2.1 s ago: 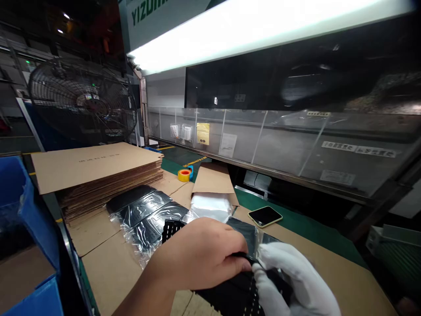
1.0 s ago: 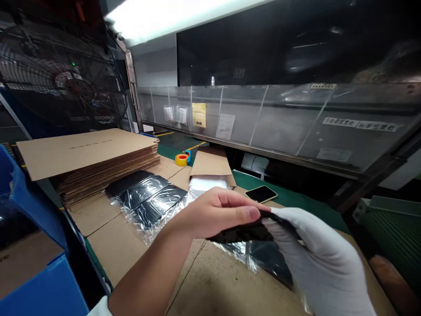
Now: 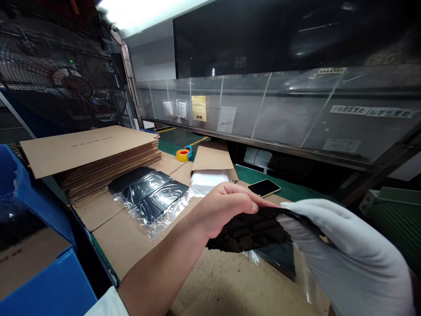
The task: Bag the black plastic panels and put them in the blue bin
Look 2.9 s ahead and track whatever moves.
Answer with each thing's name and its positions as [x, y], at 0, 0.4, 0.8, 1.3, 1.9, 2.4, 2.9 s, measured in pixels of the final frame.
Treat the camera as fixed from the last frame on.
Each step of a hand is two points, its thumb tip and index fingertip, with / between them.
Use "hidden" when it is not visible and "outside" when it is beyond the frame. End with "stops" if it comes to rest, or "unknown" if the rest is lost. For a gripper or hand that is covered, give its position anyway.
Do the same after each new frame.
black perforated plastic panel: [257, 228] [256, 230] [257, 221] [290, 191] [242, 143] [262, 154] [270, 169]
left hand: [256, 211]/[274, 207] [265, 211]/[275, 208] [243, 200]/[257, 199] [218, 163]/[210, 180] [217, 157]/[212, 158] [226, 162]/[223, 161] [232, 165]/[228, 158]
right hand: [280, 219]/[280, 211] [279, 219]/[277, 211] [278, 216]/[279, 208] [338, 186]/[326, 183] [292, 191]/[307, 167] [298, 188]/[298, 174] [307, 186]/[304, 173]

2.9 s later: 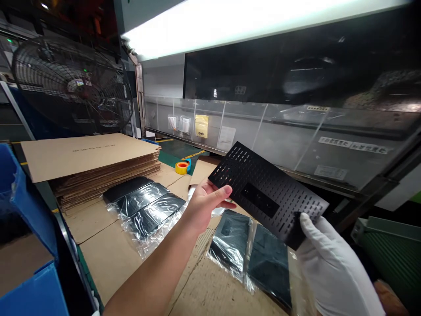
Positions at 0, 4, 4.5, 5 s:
black perforated plastic panel: [266, 193] hidden [243, 283] outside
clear plastic bag: hidden [208, 203] [210, 222] [207, 265]
left hand: [233, 188]/[229, 179] [204, 217]/[203, 217] [204, 241]/[205, 238] [189, 309]/[199, 312]

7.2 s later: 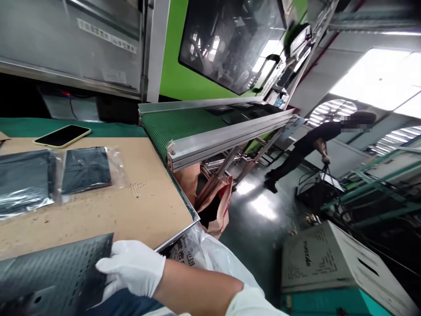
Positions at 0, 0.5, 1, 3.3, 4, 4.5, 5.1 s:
black perforated plastic panel: [53, 281] [40, 269] [27, 256] hidden [62, 169] [80, 174] [88, 175]
clear plastic bag: hidden hidden [0, 248] hidden [62, 165] [81, 172] [94, 174]

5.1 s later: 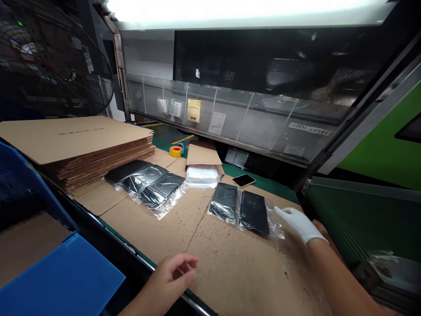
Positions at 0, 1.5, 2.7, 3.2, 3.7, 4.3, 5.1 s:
black perforated plastic panel: [254, 213] [229, 201] [208, 223] [205, 220] [206, 224] [186, 219] outside
clear plastic bag: [258, 215] [232, 205] [208, 219] [204, 216] [209, 221] [185, 217] outside
small stack of bagged black panels: [224, 202] [226, 204] [208, 229] [205, 222] [207, 227] [187, 223] outside
left hand: [197, 274]/[200, 264] [230, 225]/[234, 205] [184, 231]/[186, 211] [172, 206]/[169, 190] [201, 235]/[217, 188] [180, 228]/[182, 214] outside
right hand: [272, 208]/[276, 215] [225, 185]/[229, 189] unknown

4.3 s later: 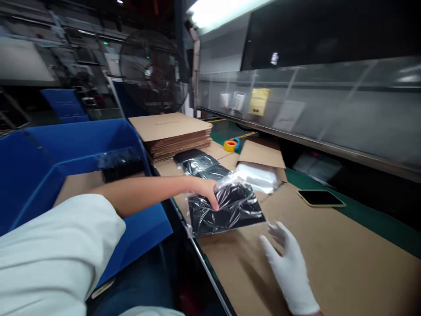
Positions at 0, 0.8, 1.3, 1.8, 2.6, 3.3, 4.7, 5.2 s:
black perforated plastic panel: [225, 209] [57, 170] [101, 170] [89, 167] hidden hidden hidden hidden
clear plastic bag: [225, 206] [56, 167] hidden hidden hidden hidden hidden hidden
small stack of bagged black panels: [225, 212] [59, 173] [104, 170] [92, 167] hidden hidden hidden hidden
large stack of bagged black panels: [201, 165] [201, 165] [201, 165] [201, 165] [201, 165] [201, 185] [201, 164] [198, 166]
left hand: [217, 213]/[223, 203] [64, 171]/[57, 170] [99, 163]/[91, 166] [98, 172]/[93, 172] [105, 222]/[105, 216] [180, 219]/[190, 192] [187, 164]/[187, 167] [189, 167]/[180, 165]
right hand: [263, 239]/[274, 226] [139, 221]/[136, 204] unknown

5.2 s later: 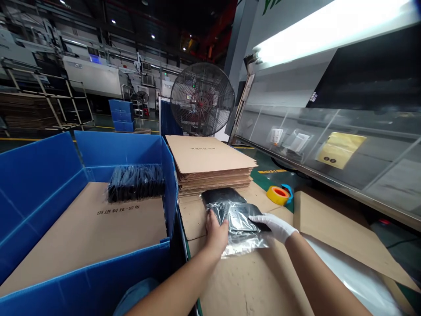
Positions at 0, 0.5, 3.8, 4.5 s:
large stack of bagged black panels: [234, 217] [227, 197] hidden [232, 267]
left hand: [226, 220]/[211, 210] [218, 200]/[206, 189] [192, 262]/[193, 214] [218, 303]/[246, 252]

